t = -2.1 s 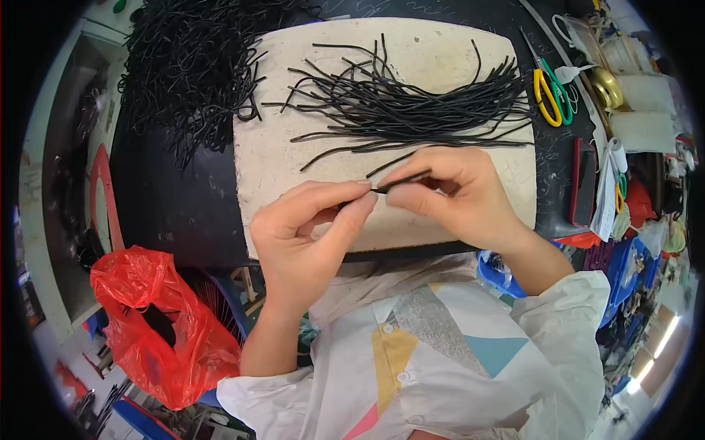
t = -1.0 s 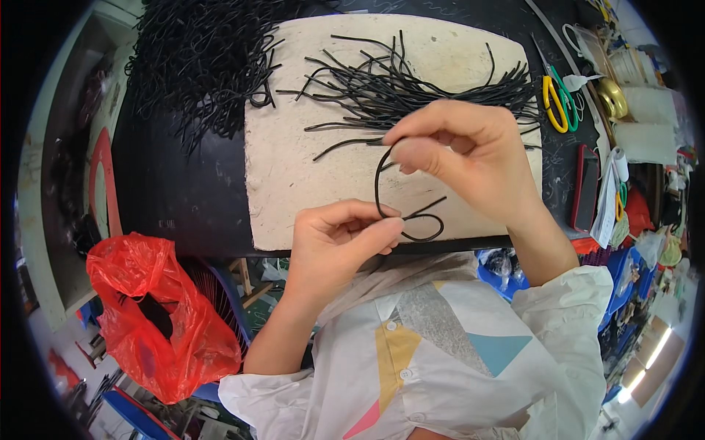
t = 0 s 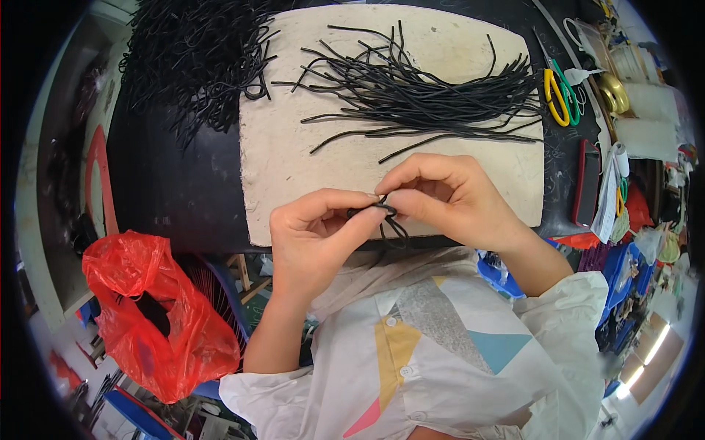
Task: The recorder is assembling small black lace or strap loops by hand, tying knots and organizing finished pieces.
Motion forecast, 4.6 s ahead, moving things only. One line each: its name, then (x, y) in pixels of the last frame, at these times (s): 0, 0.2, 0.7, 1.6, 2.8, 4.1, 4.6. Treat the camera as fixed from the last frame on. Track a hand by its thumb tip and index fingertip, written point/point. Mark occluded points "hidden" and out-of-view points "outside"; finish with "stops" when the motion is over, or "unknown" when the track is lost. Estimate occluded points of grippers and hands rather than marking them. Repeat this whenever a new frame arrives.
black cord: (384, 209) (383, 208) (380, 197) (384, 208) (376, 204) (357, 207) (388, 239)
left hand: (374, 216)/(371, 198) (369, 210)/(359, 191) (361, 206)/(359, 194) (361, 198)/(367, 195) (357, 206)/(365, 194) (320, 196)/(330, 200) (385, 245)/(386, 243)
right hand: (400, 199)/(387, 197) (407, 212)/(397, 204) (403, 195)/(398, 187) (403, 194)/(390, 172) (391, 214)/(389, 195) (400, 217)/(399, 203) (391, 225)/(402, 227)

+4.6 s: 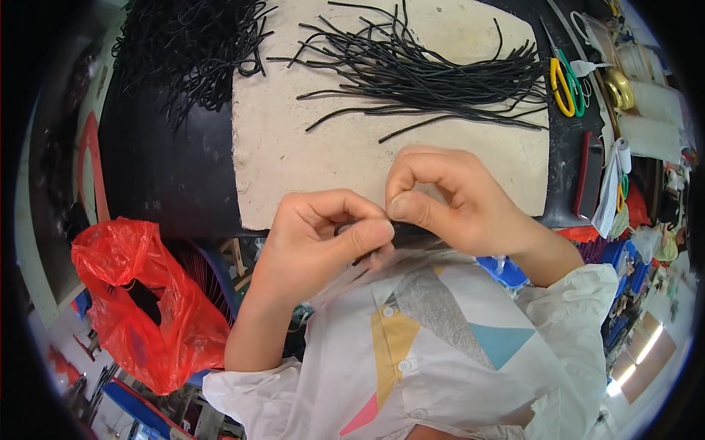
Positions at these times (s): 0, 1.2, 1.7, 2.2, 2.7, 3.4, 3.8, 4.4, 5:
black cord: (388, 223) (381, 193) (380, 187) (385, 188) hidden hidden hidden hidden hidden
black cord: (454, 117) (454, 117) (454, 117) (454, 117) (454, 117) (434, 121) (429, 126) (396, 145) (382, 148)
left hand: (385, 229)/(385, 228) (372, 226)/(378, 193) (342, 193)/(362, 188) (355, 190)/(363, 178) (224, 89)/(219, 62) (398, 141)/(407, 120) (401, 139)/(409, 121) (385, 144)/(381, 120) (358, 161)/(352, 140)
right hand: (392, 209)/(404, 210) (393, 198)/(386, 185) (409, 158)/(399, 160) (406, 170)/(396, 169) (450, 100)/(452, 92) (445, 124)/(447, 117) (447, 125)/(448, 118) (412, 156)/(401, 142) (428, 168)/(429, 162)

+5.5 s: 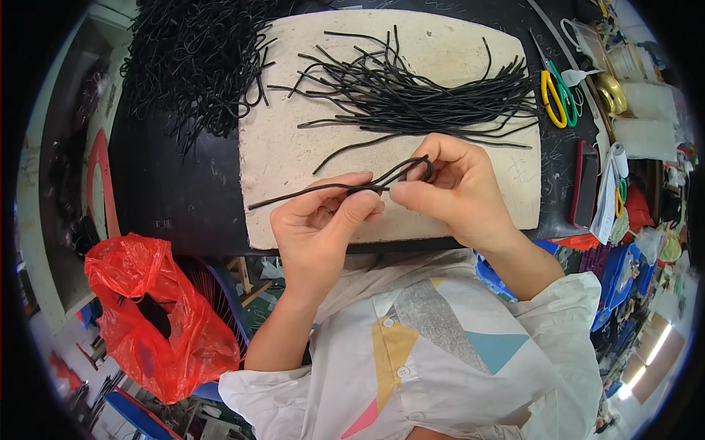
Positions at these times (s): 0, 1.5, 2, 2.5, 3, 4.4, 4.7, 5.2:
black cord: (374, 185) (383, 213) (370, 194) (383, 205) (379, 213) (364, 206) (362, 204) (353, 212)
left hand: (368, 197)/(365, 181) (372, 217)/(369, 202) (348, 199)/(350, 190) (365, 216)/(366, 202) (365, 211)/(369, 199) (344, 203)/(348, 196) (340, 198)/(345, 194) (315, 199)/(326, 209)
right hand: (401, 193)/(410, 178) (394, 203)/(382, 200) (407, 200)/(398, 194) (401, 187)/(392, 173) (398, 204)/(387, 184) (388, 214)/(392, 208) (387, 211)/(392, 205) (386, 222)/(392, 216)

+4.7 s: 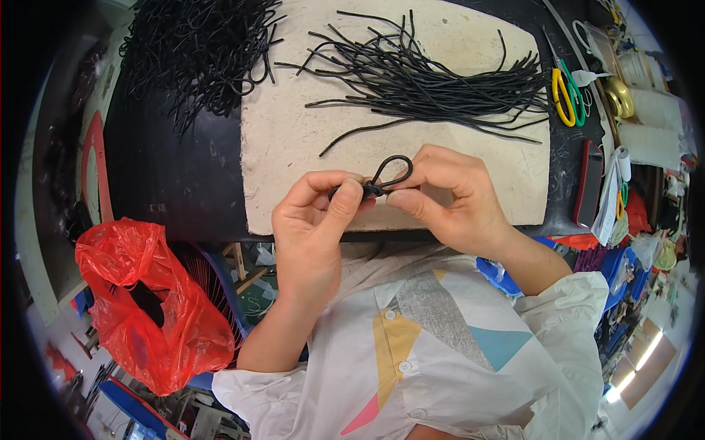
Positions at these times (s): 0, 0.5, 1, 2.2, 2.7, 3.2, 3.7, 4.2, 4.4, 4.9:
black cord: (374, 189) (364, 198) (392, 205) (394, 191) (389, 205) hidden hidden hidden hidden hidden
left hand: (349, 182)/(354, 178) (323, 182)/(333, 193) (377, 198)/(383, 200) (357, 190)/(366, 170) (385, 210)/(382, 193) (353, 110)/(367, 80) (374, 114)/(376, 101) (375, 103)/(361, 99) (392, 111)/(385, 82) (359, 128)/(355, 108)
right hand: (398, 199)/(404, 192) (397, 210)/(403, 203) (404, 195)/(397, 190) (411, 164)/(399, 161) (409, 208)/(404, 203) (449, 104)/(452, 100) (431, 117)/(437, 103) (409, 124)/(401, 99) (416, 129)/(406, 111) (446, 133)/(448, 129)

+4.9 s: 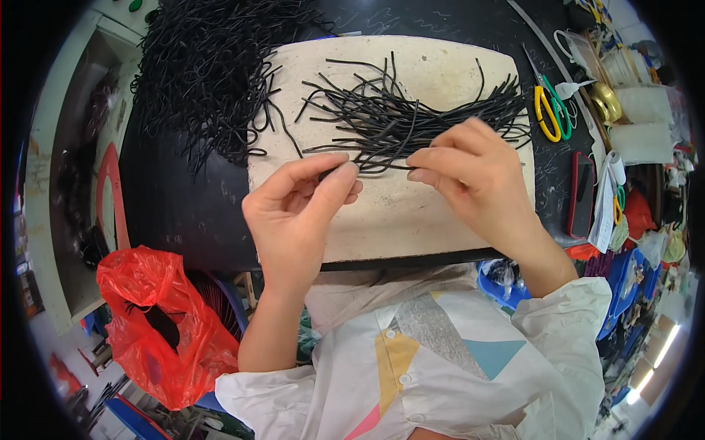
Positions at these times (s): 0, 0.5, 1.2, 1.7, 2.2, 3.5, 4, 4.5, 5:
black cord: (380, 165) (382, 179) (392, 227) (394, 222) (391, 231) (381, 213) (381, 220) (380, 224) (374, 215)
left hand: (346, 174)/(342, 157) (377, 189)/(371, 167) (381, 234)/(382, 218) (383, 225)/(389, 217) (380, 234)/(377, 219) (365, 222)/(368, 211) (365, 216)/(372, 207) (368, 224)/(368, 211) (358, 215)/(359, 204)
right hand: (422, 171)/(424, 167) (403, 170)/(415, 161) (402, 153)/(394, 139) (393, 220)/(389, 203) (399, 219)/(391, 217) (401, 207)/(394, 188) (399, 216)/(389, 192) (398, 215)/(393, 206) (390, 224)/(386, 212)

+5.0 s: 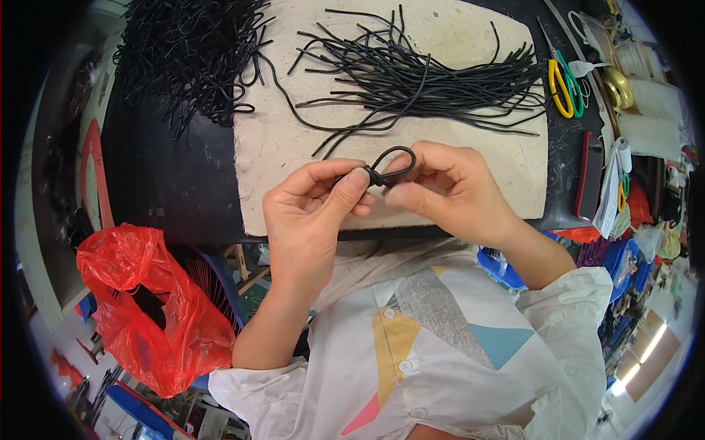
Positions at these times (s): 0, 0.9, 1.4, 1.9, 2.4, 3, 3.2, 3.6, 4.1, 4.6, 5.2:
black cord: (377, 178) (367, 181) (348, 174) (392, 207) (394, 201) (387, 199) (395, 195) (395, 212) (394, 192) (383, 187) hidden
black cord: (306, 124) (306, 124) (306, 124) (306, 124) (306, 124) (306, 124) (306, 124) (306, 124) (306, 124) (306, 124) (292, 122)
left hand: (360, 177)/(360, 165) (340, 168)/(347, 170) (309, 169)/(317, 171) (388, 212)/(387, 212) (382, 216)/(387, 202) (375, 221)/(387, 200) (362, 203)/(380, 194) (375, 199)/(379, 184) (375, 195)/(385, 193) (354, 189)/(358, 191) (275, 129)/(283, 109)
right hand: (397, 188)/(391, 175) (399, 193)/(407, 187) (405, 181)/(403, 171) (402, 196)/(410, 192) (415, 185)/(413, 189) (396, 199)/(396, 195) (405, 196)/(399, 194) (410, 193)/(402, 196) (410, 176)/(401, 183) (397, 181)/(393, 177) (313, 129)/(318, 116)

